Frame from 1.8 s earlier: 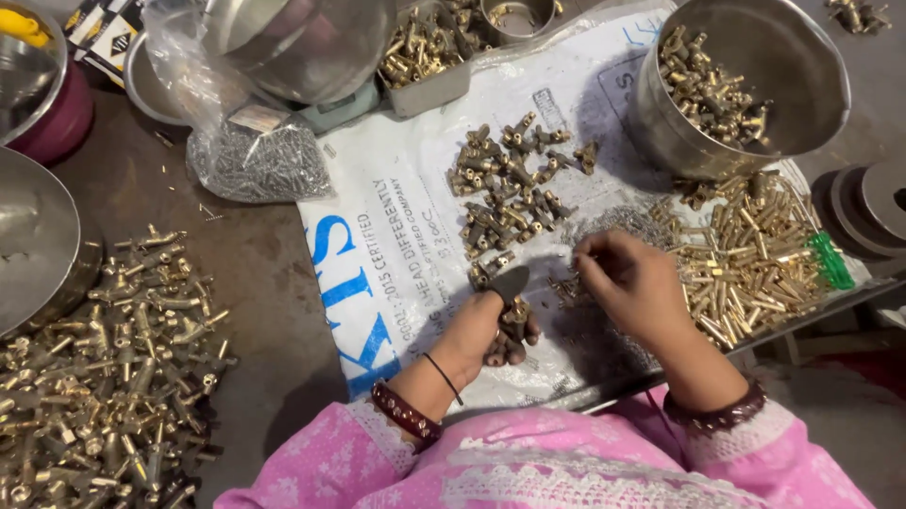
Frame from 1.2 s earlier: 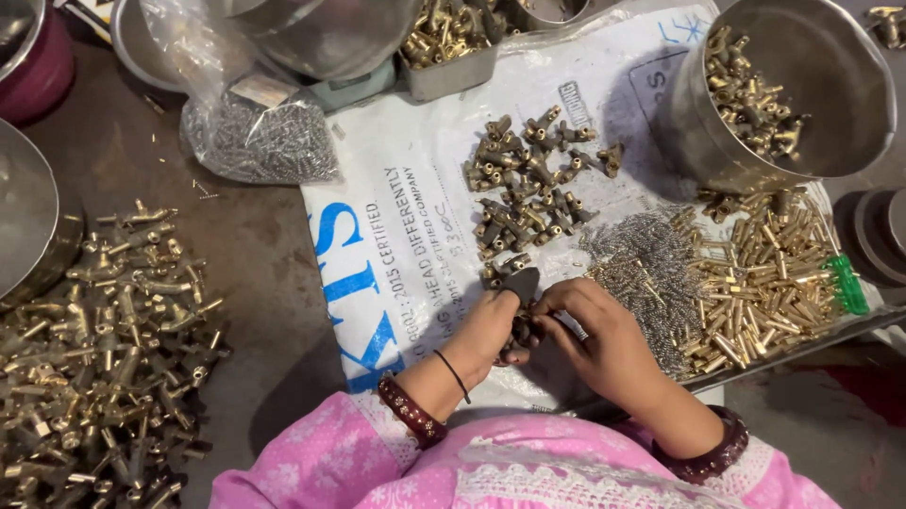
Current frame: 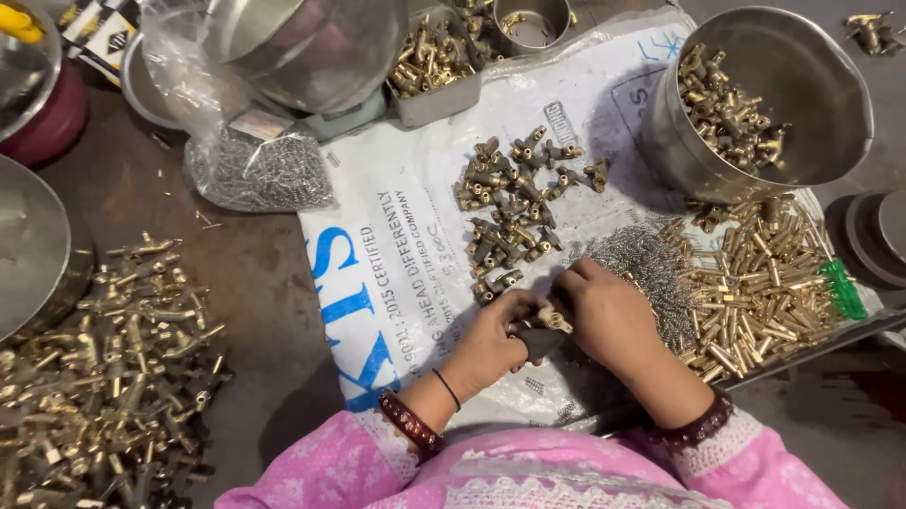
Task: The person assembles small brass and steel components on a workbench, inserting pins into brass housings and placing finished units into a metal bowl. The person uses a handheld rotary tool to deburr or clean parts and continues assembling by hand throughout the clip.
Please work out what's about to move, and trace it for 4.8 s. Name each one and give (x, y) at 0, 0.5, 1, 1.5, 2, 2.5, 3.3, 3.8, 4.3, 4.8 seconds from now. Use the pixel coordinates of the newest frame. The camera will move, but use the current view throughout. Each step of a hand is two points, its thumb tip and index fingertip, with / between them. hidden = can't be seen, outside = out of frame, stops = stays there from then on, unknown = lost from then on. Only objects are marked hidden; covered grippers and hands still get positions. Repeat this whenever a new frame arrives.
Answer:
handful of brass housings: (548, 321) (529, 318) (535, 325) (535, 321) (533, 318) (533, 321) (527, 310) (524, 307) (532, 314) (521, 348)
small brass pin: hidden hidden hidden (680, 256) (681, 258) (638, 273) (557, 301) (559, 294) (574, 283) hidden
left hand: (538, 342)/(546, 305) (530, 345)/(545, 312) (537, 345)/(552, 324) (540, 340)/(566, 324) (535, 339)/(562, 320) (544, 337)/(563, 326) (535, 331)/(549, 302) (539, 327)/(550, 308) (541, 334)/(553, 313) (534, 326)/(549, 320)
right hand: (562, 304)/(559, 280) (560, 323)/(560, 312) (690, 254)/(707, 245) (689, 275)/(696, 260) (682, 281)/(693, 262) (675, 277)/(680, 256) (568, 302)/(560, 288) (574, 298)/(567, 285) (587, 291)/(573, 271) (553, 316)/(545, 295)

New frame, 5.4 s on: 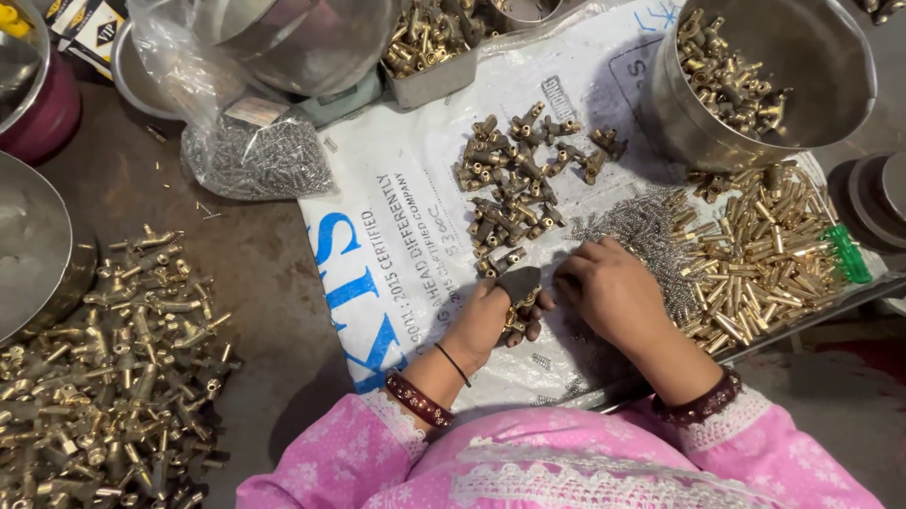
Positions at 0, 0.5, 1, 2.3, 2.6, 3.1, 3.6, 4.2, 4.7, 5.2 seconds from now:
handful of brass housings: (517, 317) (531, 290) (527, 302) (526, 314) (514, 301) (470, 274) (527, 304) (531, 290) (532, 298) (525, 301)
left hand: (528, 274)/(545, 304) (532, 240)/(554, 281) (530, 254)/(551, 278) (542, 282)/(560, 290) (517, 255)/(549, 260) (473, 243)/(488, 209) (550, 317)/(555, 293) (544, 303)/(562, 294) (538, 314)/(562, 304) (537, 313)/(554, 302)
right hand: (564, 289)/(563, 275) (582, 260)/(576, 243) (559, 287)/(559, 270) (551, 251)/(550, 223) (556, 235)/(557, 208) (504, 306)/(496, 276) (604, 243)/(601, 219) (585, 259)/(583, 242) (579, 253)/(585, 238) (570, 272)/(566, 259)

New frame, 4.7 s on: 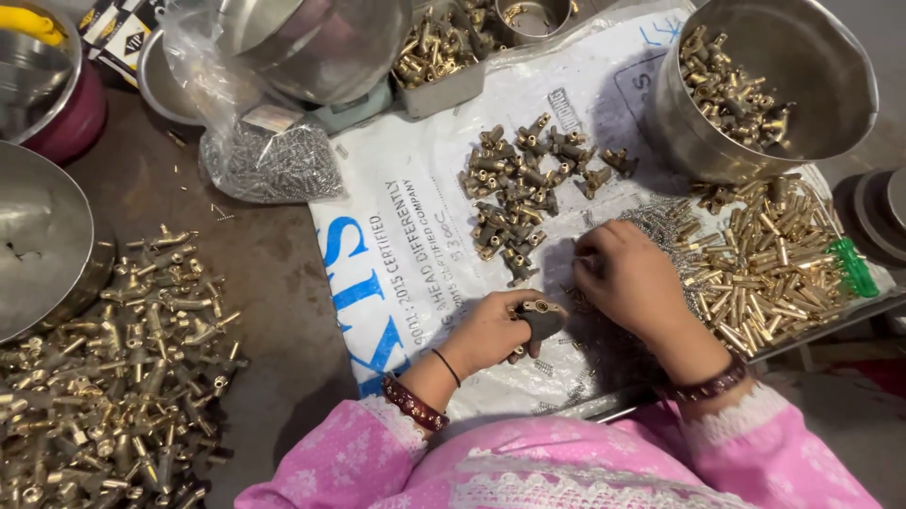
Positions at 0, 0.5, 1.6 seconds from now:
right hand: (579, 263)/(585, 249) (571, 282)/(567, 269) (702, 247)/(704, 231)

